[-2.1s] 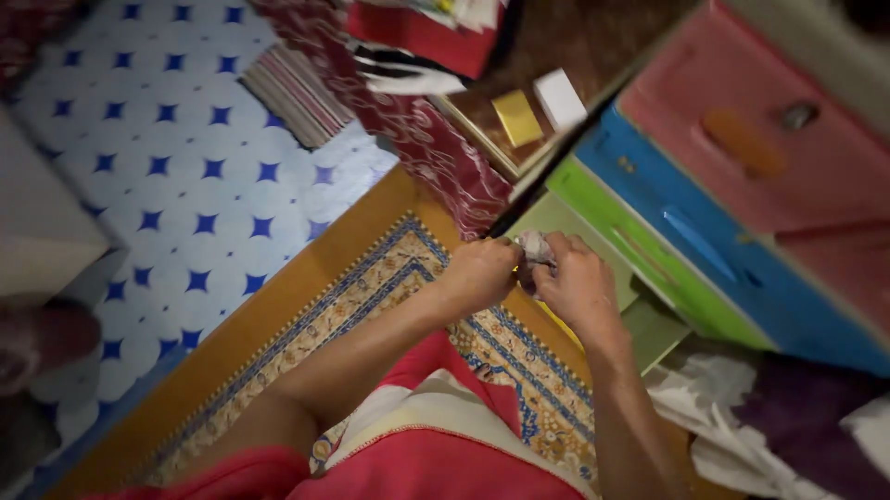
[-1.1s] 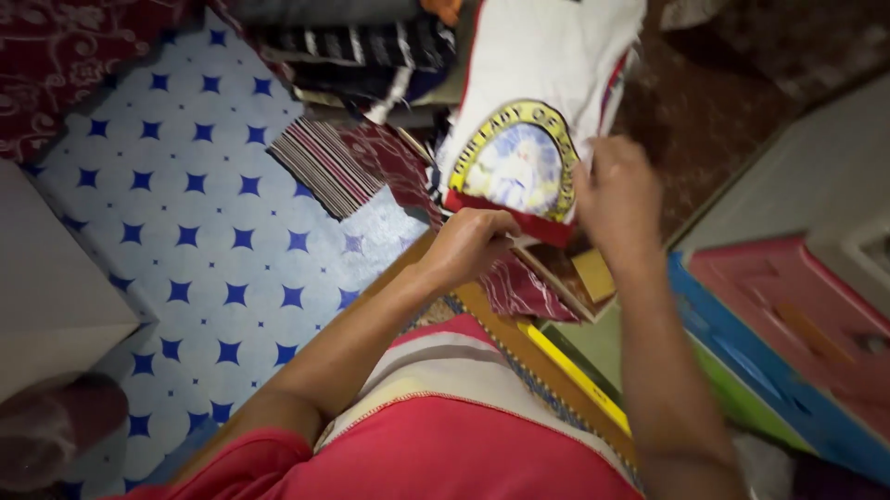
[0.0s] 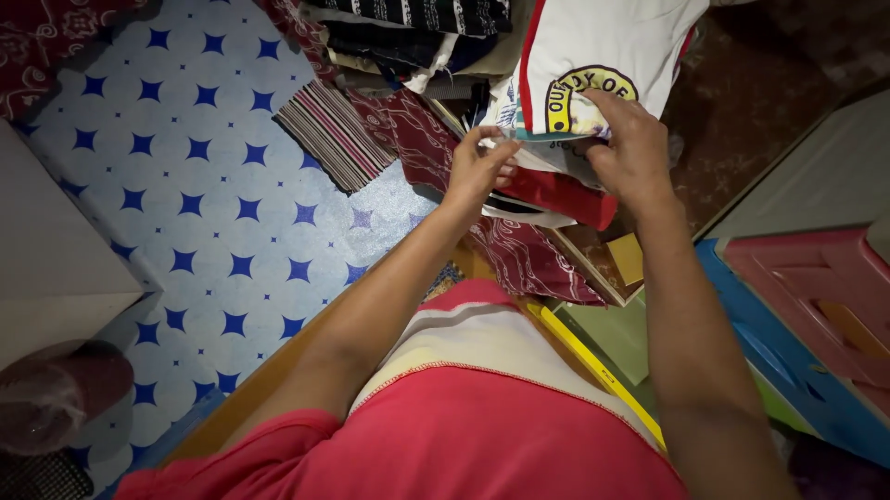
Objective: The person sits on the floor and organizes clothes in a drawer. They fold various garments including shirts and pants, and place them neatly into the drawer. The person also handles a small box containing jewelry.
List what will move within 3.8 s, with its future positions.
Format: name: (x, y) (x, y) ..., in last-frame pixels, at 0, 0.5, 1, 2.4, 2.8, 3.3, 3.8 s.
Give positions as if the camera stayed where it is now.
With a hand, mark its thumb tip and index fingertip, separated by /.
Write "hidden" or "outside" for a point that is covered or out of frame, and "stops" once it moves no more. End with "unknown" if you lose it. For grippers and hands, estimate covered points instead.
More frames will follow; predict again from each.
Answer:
folded shirt stack with white Our Lady of Lourdes shirt: (601, 62) (615, 53) (748, 217) (673, 434) (650, 430) (671, 435) (732, 401)
green plastic drawer: (779, 403) (779, 403) (779, 403) (723, 361) (686, 392) (631, 395) (631, 395)
left hand: (515, 149)/(502, 134) (538, 102)/(545, 111) (616, 77)/(666, 105) (641, 416)/(637, 417) (622, 409)/(621, 409) (672, 421)/(659, 423) (727, 373)/(718, 379)
right hand: (596, 141)/(588, 90) (590, 136)/(626, 69) (715, 264)/(718, 220) (724, 364)/(720, 358) (690, 401)/(686, 398) (716, 430)/(685, 405) (805, 400)/(767, 380)

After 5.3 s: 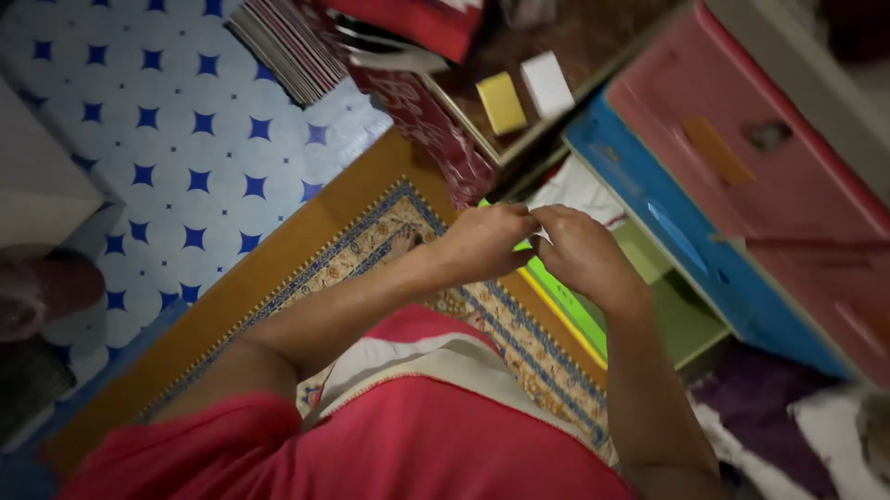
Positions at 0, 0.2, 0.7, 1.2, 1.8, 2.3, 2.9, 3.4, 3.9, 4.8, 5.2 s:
folded stack of plain white and red garments: (410, 17) (410, 17) (410, 17) outside outside (437, 29) (555, 268) (649, 353) (681, 327) (668, 309) (668, 309)
left hand: (527, 253)/(531, 235) (460, 206)/(466, 177) (357, 64)/(353, 47) (362, 53)/(355, 50) (343, 30)/(352, 29) outside (530, 286)/(544, 251) (683, 332)/(684, 344) (700, 302)/(691, 289) (674, 301)/(690, 288) (594, 293)/(613, 277)
right hand: (544, 243)/(534, 224) (475, 189)/(467, 156) (406, 41)/outside outside (390, 64)/outside (407, 116)/(366, 37) (644, 297)/(612, 261) (708, 376)/(694, 366) (765, 333)/(779, 328) (660, 314)/(666, 296) (607, 293)/(605, 281)

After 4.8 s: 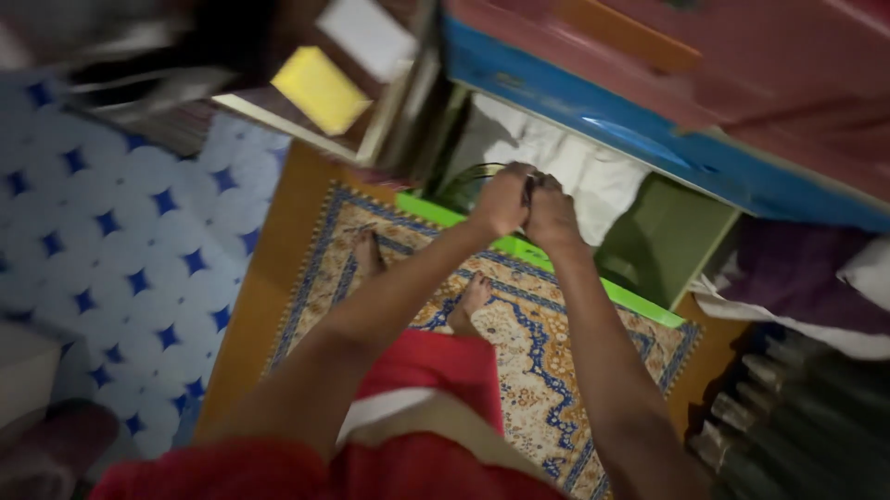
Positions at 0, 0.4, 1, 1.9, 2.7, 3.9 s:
folded shirt stack with gray and pink cartoon shirt: outside outside (6, 136) outside outside (712, 380)
left hand: (525, 194)/(534, 170) (342, 269)/(340, 244) (71, 226)/(56, 208) outside/(33, 161) outside/(82, 59) (691, 318)/(697, 312)
right hand: (525, 212)/(525, 188) (368, 256)/(366, 241) (137, 168)/(50, 126) (99, 156)/(48, 98) (40, 308)/outside (739, 361)/(713, 351)

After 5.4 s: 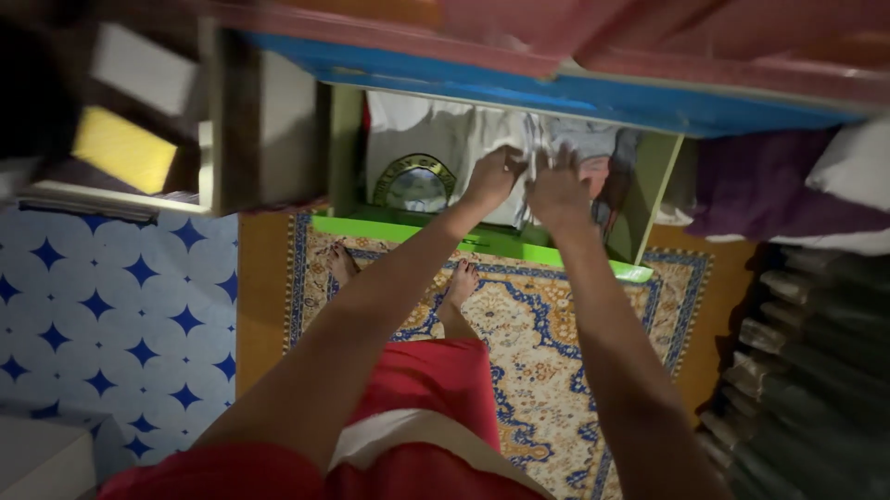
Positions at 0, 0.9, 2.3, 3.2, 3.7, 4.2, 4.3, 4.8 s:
folded shirt stack with gray and pink cartoon shirt: (577, 167) (582, 258) stops
folded shirt stack with navy printed shirt: (76, 169) (76, 169) (109, 238) (483, 278) (491, 236) (464, 221) (463, 222) (464, 229)
left hand: (524, 162)/(517, 155) (27, 375)/(12, 371) outside/(23, 325) (435, 320)/(429, 279) (455, 220)/(440, 186) (452, 235)/(423, 210) (464, 247)/(438, 208) (468, 262)/(446, 208)
right hand: (530, 184)/(542, 149) (22, 384)/outside outside/(13, 282) (506, 299)/(511, 268) (516, 192)/(521, 177) (482, 237)/(485, 204) (465, 229)/(458, 202) (465, 214)/(477, 175)

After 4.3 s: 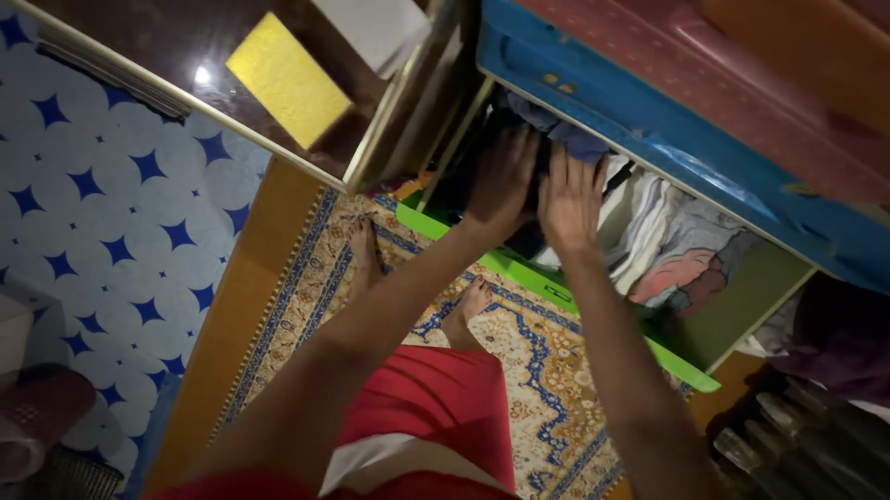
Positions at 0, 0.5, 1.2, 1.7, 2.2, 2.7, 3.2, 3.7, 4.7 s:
green plastic drawer: (549, 289) (549, 289) (549, 289) (549, 289) (549, 289) (549, 289) (549, 289) (588, 292) (738, 164)
small gold box: (288, 81) (288, 81) (288, 81) (381, 85) (328, 38) stops
small white box: (375, 26) (375, 26) (375, 26) (419, 58) (417, 32) stops
left hand: (527, 203)/(527, 144) (522, 221)/(536, 147) (369, 188)/(322, 136) (354, 159)/(313, 71) (242, 208)/(210, 164) (113, 228)/(49, 179) (311, 324)/(321, 295) (507, 224)/(511, 229) (640, 131)/(619, 98)
right hand: (545, 181)/(557, 145) (551, 164)/(590, 124) (424, 154)/(431, 89) (414, 142)/(421, 61) (299, 176)/(256, 117) (135, 189)/(86, 146) (430, 269)/(430, 255) (632, 285)/(616, 277) (732, 183)/(735, 171)

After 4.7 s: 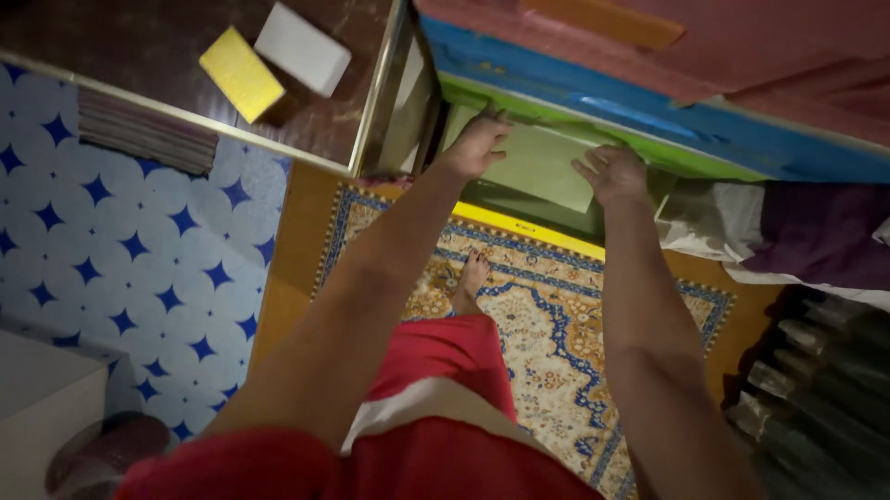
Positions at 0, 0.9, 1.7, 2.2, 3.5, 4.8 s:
green plastic drawer: (591, 133) (628, 154) stops
folded stack of orange, gray and black shorts: hidden hidden outside outside (199, 296) (653, 222)
left hand: (509, 127)/(493, 107) (95, 266)/(83, 226) outside outside (131, 240)/(208, 225) (635, 181)/(630, 179)
right hand: (601, 151)/(606, 142) (71, 227)/(42, 189) outside outside (332, 272)/(363, 206) (688, 213)/(687, 202)

